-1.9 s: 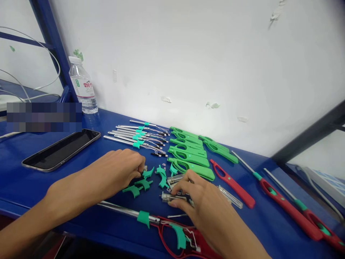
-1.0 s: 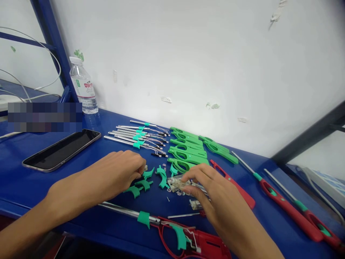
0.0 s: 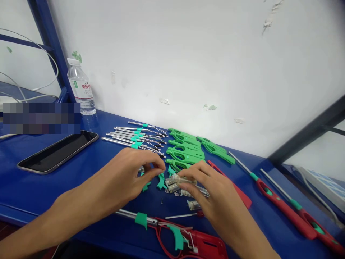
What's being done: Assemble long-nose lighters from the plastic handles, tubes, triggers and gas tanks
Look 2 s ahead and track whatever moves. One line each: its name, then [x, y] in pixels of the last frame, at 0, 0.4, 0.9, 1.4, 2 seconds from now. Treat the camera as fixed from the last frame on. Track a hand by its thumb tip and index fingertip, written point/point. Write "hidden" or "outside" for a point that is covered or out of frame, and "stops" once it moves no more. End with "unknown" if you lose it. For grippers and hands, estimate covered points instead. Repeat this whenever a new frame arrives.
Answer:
clear gas tank: [180, 182] [181, 182] [182, 181] [173, 180] [184, 183]
right hand: [181, 182]/[175, 181] [179, 184]/[175, 183] [179, 182]/[175, 182] [184, 182]/[170, 187] [188, 186]/[182, 193]

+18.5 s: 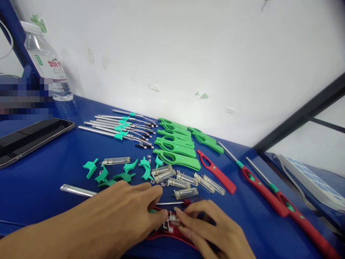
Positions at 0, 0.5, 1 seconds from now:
right hand: [185, 225]/[172, 214] [182, 228]/[173, 215] [230, 196]/[227, 186]

